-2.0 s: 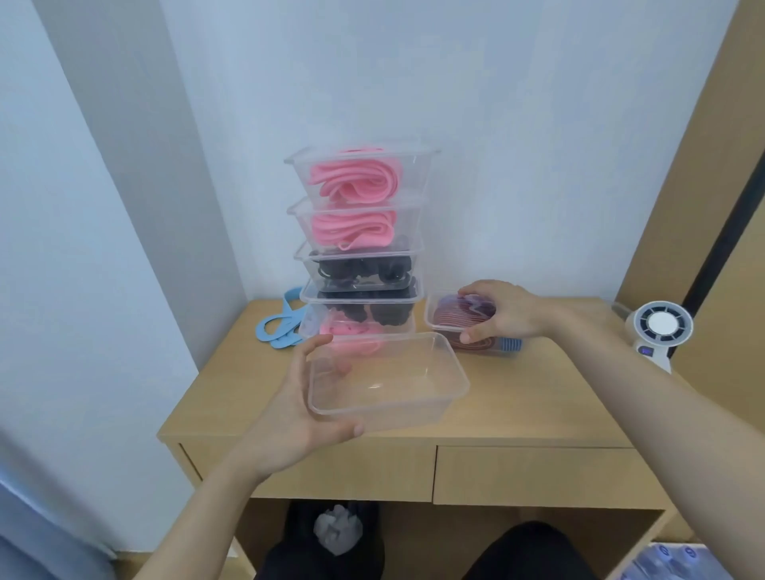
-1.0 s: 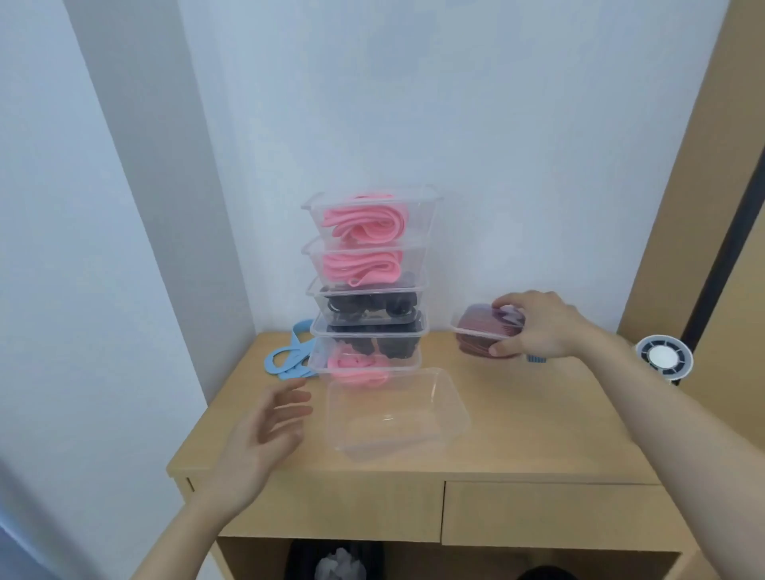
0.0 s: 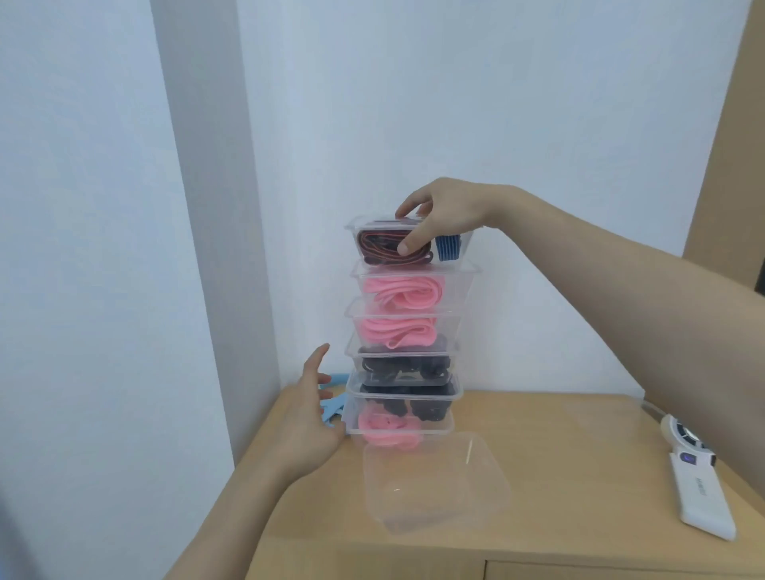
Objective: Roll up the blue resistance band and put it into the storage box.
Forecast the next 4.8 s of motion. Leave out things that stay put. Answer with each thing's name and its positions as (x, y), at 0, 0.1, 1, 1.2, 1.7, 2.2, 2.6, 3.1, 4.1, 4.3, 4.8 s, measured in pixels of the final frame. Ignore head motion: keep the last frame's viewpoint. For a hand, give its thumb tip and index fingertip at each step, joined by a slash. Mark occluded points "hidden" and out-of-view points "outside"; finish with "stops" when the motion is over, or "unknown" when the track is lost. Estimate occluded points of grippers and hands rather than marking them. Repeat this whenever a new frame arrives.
clear box with red-black and striped blue bands: (409, 243) (407, 245) (460, 240) (493, 240) (510, 240) (522, 242) stops
stack of clear boxes with pink and black gear: (406, 352) (406, 352) (458, 342) (488, 335) (502, 333) stops
blue resistance band: (332, 401) (332, 401) (332, 401) (332, 401) (332, 401) (332, 401) (332, 401) (356, 406) (368, 401) (362, 393) (406, 325)
left hand: (357, 415)/(330, 340) (360, 419)/(341, 342) (423, 413)/(414, 343) (458, 403)/(446, 355) (469, 391)/(433, 331) (407, 410)/(408, 401) (440, 519)/(416, 421) (343, 427)/(340, 402) (346, 424)/(348, 404) (336, 377)/(341, 355) (383, 271)/(403, 239)
right hand: (401, 247)/(399, 214) (399, 250)/(398, 218) (486, 271)/(467, 222) (515, 269)/(493, 223) (531, 270)/(516, 201) (546, 318)/(535, 302) (556, 445)/(563, 424) (558, 478)/(566, 471) (565, 477)/(553, 464) (568, 467)/(554, 452) (507, 417)/(501, 408)

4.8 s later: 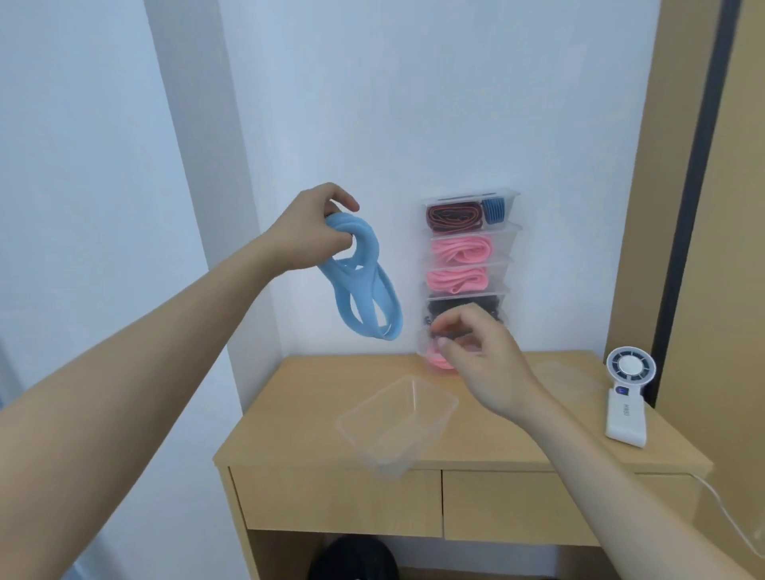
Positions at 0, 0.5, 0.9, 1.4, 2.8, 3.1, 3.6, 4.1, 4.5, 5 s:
blue resistance band: (361, 277) (379, 314) (413, 345) (421, 397) (438, 383) (450, 405) (447, 411) (437, 410) (434, 415) (397, 395)
left hand: (340, 236)/(356, 211) (363, 263)/(378, 240) (397, 286)/(422, 278) (375, 344)/(394, 325) (426, 381)/(424, 374) (431, 397)/(425, 380) (428, 411)/(430, 388) (411, 421)/(426, 394) (419, 424)/(426, 406) (390, 394)/(394, 369)
right hand: (438, 342)/(430, 333) (427, 414)/(421, 398) (391, 355)/(402, 302) (431, 429)/(414, 412) (455, 405)/(448, 362) (448, 397)/(445, 392) (453, 412)/(448, 384) (432, 407)/(446, 374) (428, 406)/(439, 379) (413, 373)/(381, 377)

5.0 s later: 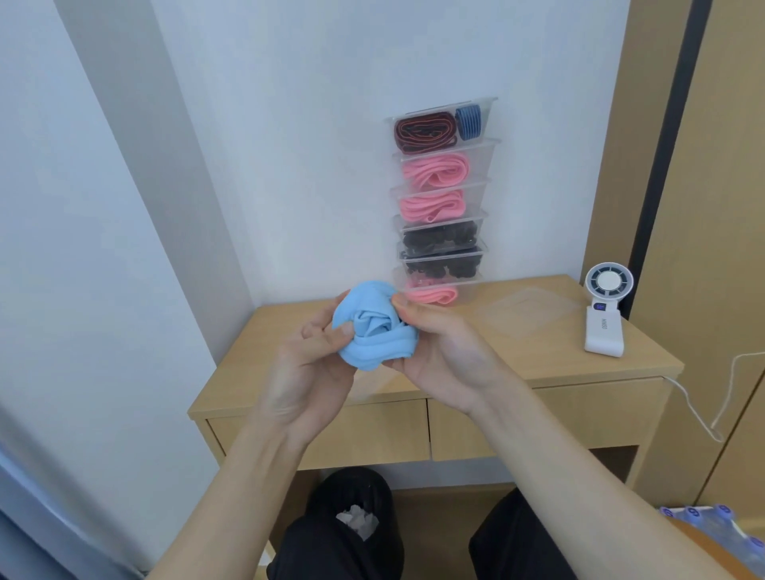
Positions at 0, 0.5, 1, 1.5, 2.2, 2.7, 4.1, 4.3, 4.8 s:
clear plastic storage box: (372, 381) (372, 381) (372, 381) (372, 381) (372, 381) (399, 319) (388, 309) (373, 312) (359, 319)
blue resistance band: (374, 324) (354, 286) (357, 341) (362, 351) (403, 341) (404, 339) (414, 332) stops
clear plastic lid: (527, 310) (527, 310) (527, 310) (527, 310) (527, 310) (527, 310) (423, 284) (404, 282) (410, 322)
left hand: (365, 321)/(370, 301) (340, 295)/(340, 274) (339, 351)/(326, 318) (356, 354)/(361, 327) (380, 330)/(378, 312) (395, 355)/(342, 300) (402, 355)/(348, 291) (402, 357)/(347, 288) (402, 361)/(360, 302)
right hand: (390, 299)/(356, 309) (370, 267)/(353, 268) (359, 328)/(366, 331) (356, 340)/(372, 333) (428, 309)/(423, 318) (495, 333)/(505, 325) (486, 278)/(480, 280) (466, 294)/(461, 281) (463, 308)/(457, 298)

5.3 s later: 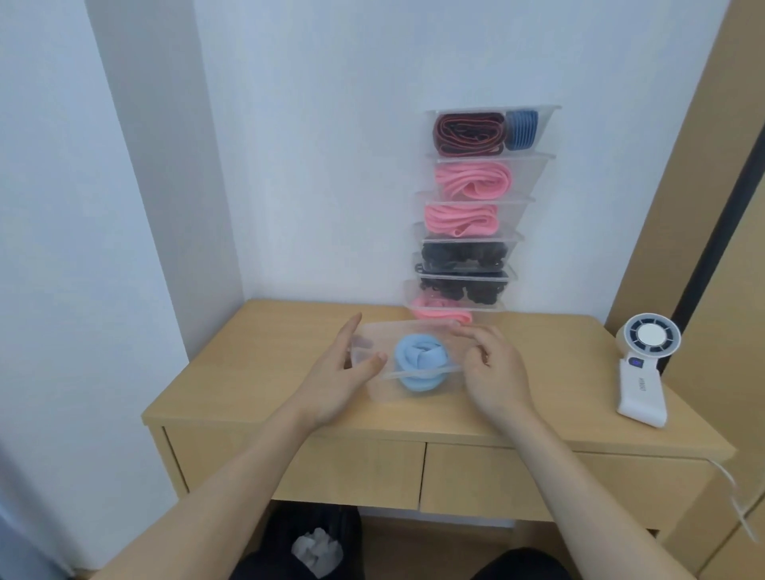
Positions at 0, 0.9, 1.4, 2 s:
clear plastic storage box: (411, 367) (417, 363) (419, 360) (475, 270)
blue resistance band: (421, 361) (422, 360) (429, 360) (486, 263)
clear plastic lid: (412, 348) (418, 347) (420, 346) (480, 246)
left hand: (378, 354)/(358, 314) (404, 364)/(387, 314) (400, 393)/(366, 316) (440, 293)/(404, 232)
right hand: (474, 350)/(450, 329) (454, 342)/(441, 326) (441, 360)/(453, 322) (504, 288)/(533, 236)

